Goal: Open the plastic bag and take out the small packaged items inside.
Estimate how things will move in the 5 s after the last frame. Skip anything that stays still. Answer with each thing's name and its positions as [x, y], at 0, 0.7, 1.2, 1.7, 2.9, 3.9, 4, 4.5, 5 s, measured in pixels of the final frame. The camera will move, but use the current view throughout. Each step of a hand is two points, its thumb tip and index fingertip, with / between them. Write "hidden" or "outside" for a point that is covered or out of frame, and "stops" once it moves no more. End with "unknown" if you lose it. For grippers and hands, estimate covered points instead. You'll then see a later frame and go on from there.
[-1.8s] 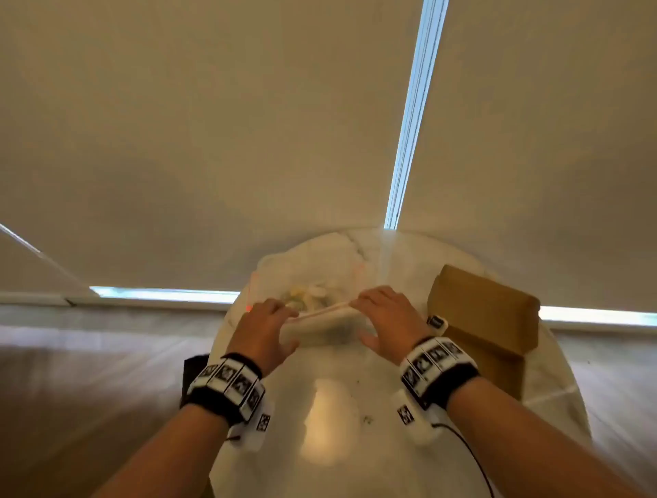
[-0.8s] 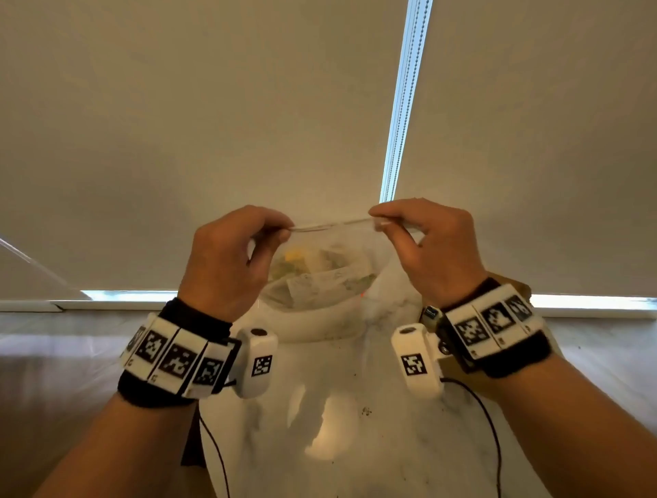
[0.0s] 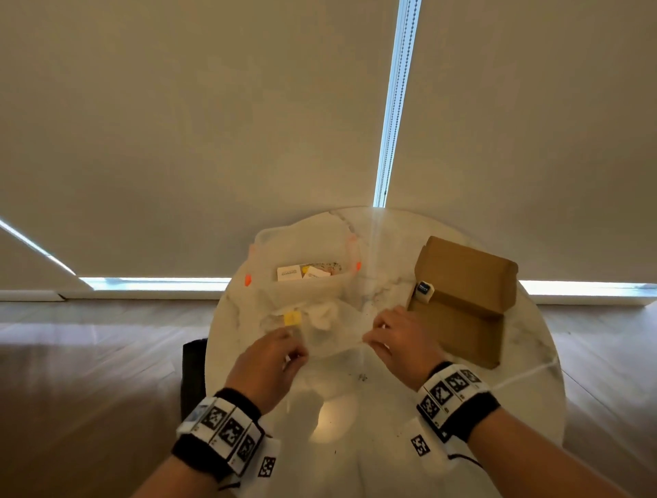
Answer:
clear zip bag of tea bags: [320, 327] [312, 354] [312, 354] [315, 350] [321, 363] [344, 375] [346, 377] [352, 376] [352, 380]
left hand: [307, 356]/[308, 358] [330, 408]/[329, 408] [336, 397]/[339, 399] [320, 366]/[324, 371] [301, 338]/[301, 326] [309, 319]/[308, 329] [313, 320]/[311, 329] [306, 329]/[308, 332] [308, 324]/[310, 325]
right hand: [368, 347]/[366, 346] [344, 401]/[341, 412] [341, 402]/[336, 405] [352, 419]/[350, 427] [358, 363]/[353, 371] [409, 348]/[407, 358] [413, 351]/[411, 360] [422, 357]/[420, 366] [425, 364]/[424, 371]

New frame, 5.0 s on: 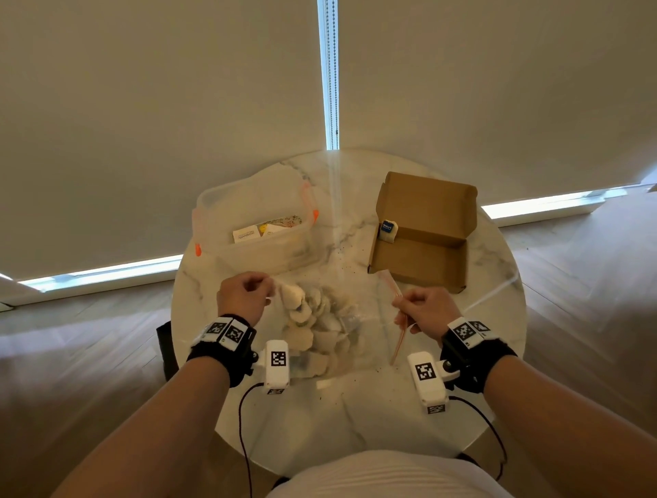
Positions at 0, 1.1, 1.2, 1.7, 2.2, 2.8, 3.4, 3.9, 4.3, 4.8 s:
clear zip bag of tea bags: [325, 329] [313, 322] [313, 322] [313, 311] [315, 311] [311, 332] [313, 329] [315, 330] [313, 334] [316, 326]
left hand: [272, 282]/[274, 283] [294, 393]/[274, 388] [280, 380]/[274, 384] [265, 357]/[264, 362] [259, 335]/[260, 337] [244, 412]/[246, 408] [255, 321]/[259, 328] [259, 317]/[261, 321] [264, 299]/[251, 303] [254, 294]/[259, 302]
right hand: [395, 299]/[395, 306] [372, 339]/[373, 334] [369, 340]/[371, 334] [375, 290]/[376, 291] [375, 280]/[374, 281] [374, 331]/[371, 330] [361, 304]/[363, 310] [363, 305]/[365, 313] [361, 311]/[363, 320] [366, 313]/[368, 320]

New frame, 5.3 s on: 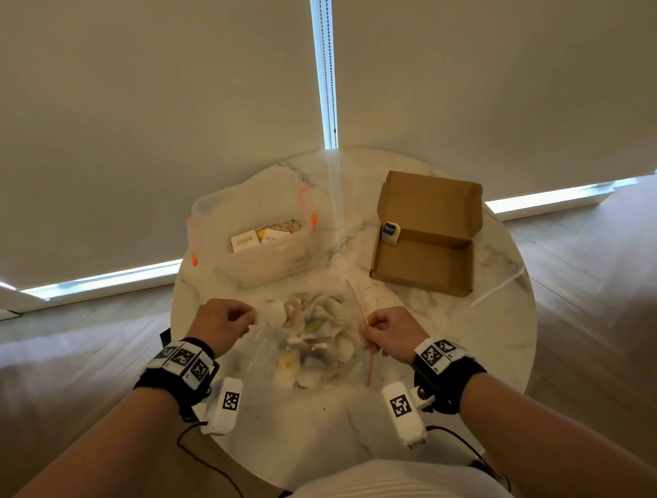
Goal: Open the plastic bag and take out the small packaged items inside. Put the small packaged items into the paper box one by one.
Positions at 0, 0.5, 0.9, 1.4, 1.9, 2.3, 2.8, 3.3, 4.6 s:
clear zip bag of tea bags: [316, 339] [308, 332] [301, 329] [299, 328] [300, 330] [298, 332] [301, 333] [305, 346] [313, 360]
bunch of tea bags: hidden hidden [347, 314] [346, 316] [346, 318] [346, 316] [363, 318] [381, 292] [348, 312]
left hand: [250, 313]/[255, 320] [358, 313]/[341, 321] [336, 324]/[334, 318] [338, 319]/[337, 315] [338, 317]/[337, 315] [336, 319]/[335, 316] [334, 321]/[335, 314] [355, 325]/[343, 293] [364, 301]/[369, 290]
right hand: [361, 327]/[362, 335] [361, 352]/[339, 349] [343, 343]/[355, 302] [341, 338]/[355, 314] [346, 343]/[346, 326] [339, 339]/[345, 331] [362, 327]/[366, 317] [375, 303]/[373, 285] [347, 327]/[336, 292]

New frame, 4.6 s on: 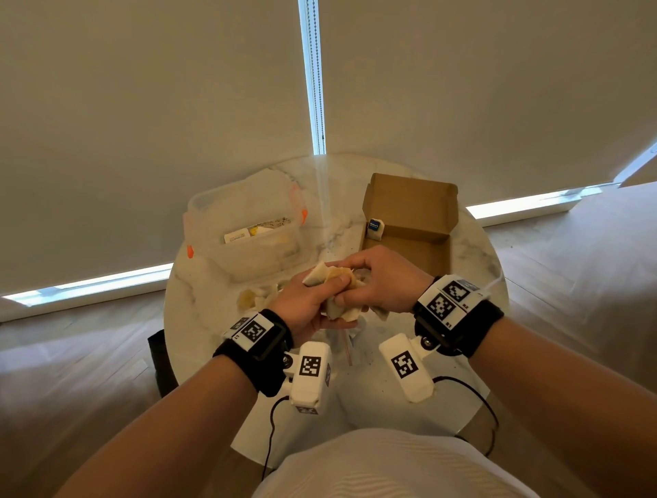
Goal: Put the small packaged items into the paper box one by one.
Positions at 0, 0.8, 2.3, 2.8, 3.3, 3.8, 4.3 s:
bunch of tea bags: [335, 287] [319, 287] [315, 269] [314, 266] [304, 265] [311, 269] [303, 259]
white tea bag: hidden hidden hidden hidden [328, 256] [346, 277] [370, 238]
left hand: [349, 277]/[354, 269] [328, 283]/[336, 274] [334, 279]/[329, 284] [333, 271]/[330, 273] [324, 268]/[324, 266] [332, 278]/[336, 273] [323, 262]/[326, 258]
right hand: [334, 299]/[324, 270] [367, 268]/[359, 264] [347, 271]/[346, 244] [351, 257]/[354, 256] [362, 261]/[361, 261] [344, 261]/[338, 253] [370, 225]/[373, 222]

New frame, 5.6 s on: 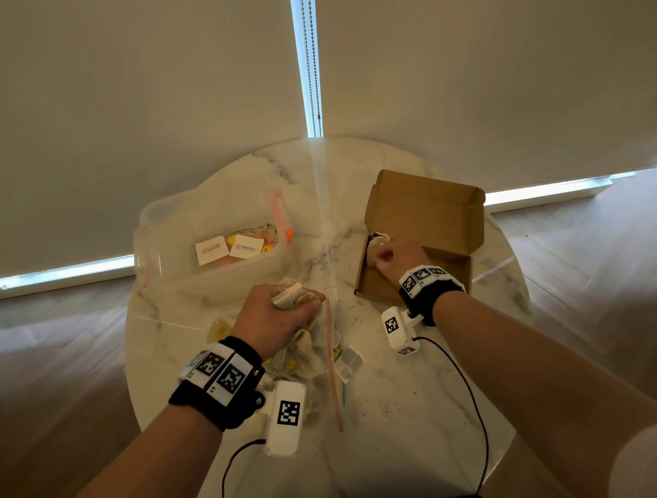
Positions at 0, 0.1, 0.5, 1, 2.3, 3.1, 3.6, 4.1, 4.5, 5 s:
bunch of tea bags: [293, 297] [292, 297] [292, 282] [277, 293] [297, 358] [293, 371] [257, 368] [249, 369] [256, 334] [271, 344]
tea bag with yellow tag: hidden hidden hidden [350, 315] [334, 337] [359, 299] [364, 286] [378, 266] [358, 303] [331, 363]
left hand: [317, 300]/[320, 297] [317, 301]/[321, 298] [315, 287]/[312, 291] [305, 296]/[304, 298] [324, 374]/[333, 363] [323, 383]/[333, 381] [289, 367]/[298, 365] [275, 371]/[276, 372] [293, 329]/[284, 338] [309, 358]/[320, 364]
right hand: [377, 255]/[377, 258] [377, 260]/[372, 261] [304, 317]/[315, 315] [353, 301]/[352, 296] [339, 317]/[319, 326] [343, 289]/[342, 292] [368, 272]/[368, 275] [390, 253]/[387, 255] [366, 288]/[366, 295] [332, 351]/[326, 353]

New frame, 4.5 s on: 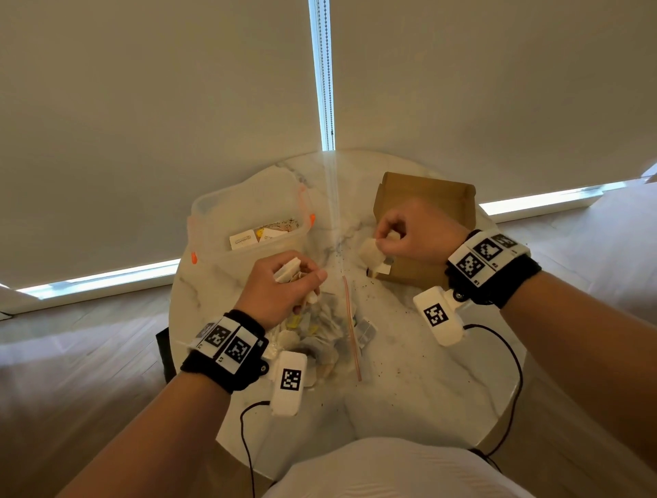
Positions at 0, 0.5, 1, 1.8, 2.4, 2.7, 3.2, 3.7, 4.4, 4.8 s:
bunch of tea bags: [294, 274] [307, 274] [304, 283] [300, 265] [298, 249] [295, 231] [297, 222] [297, 224] [302, 257] [299, 251]
tea bag with yellow tag: [371, 254] [353, 288] [347, 302] [357, 285] [345, 261] [341, 237] [347, 229] [351, 235] [348, 255] [336, 251]
left hand: [321, 271]/[314, 278] [335, 286]/[344, 287] [331, 294]/[340, 292] [333, 276]/[331, 270] [328, 249]/[329, 249] [324, 229]/[326, 230] [328, 219]/[330, 221] [334, 226]/[336, 226] [333, 258]/[335, 263] [331, 250]/[330, 254]
right hand: [376, 242]/[377, 246] [353, 278]/[349, 280] [352, 296]/[347, 298] [359, 273]/[355, 275] [353, 241]/[354, 234] [340, 279]/[334, 278] [351, 297]/[331, 288] [347, 277]/[346, 277] [356, 218]/[353, 216] [358, 248]/[353, 231]

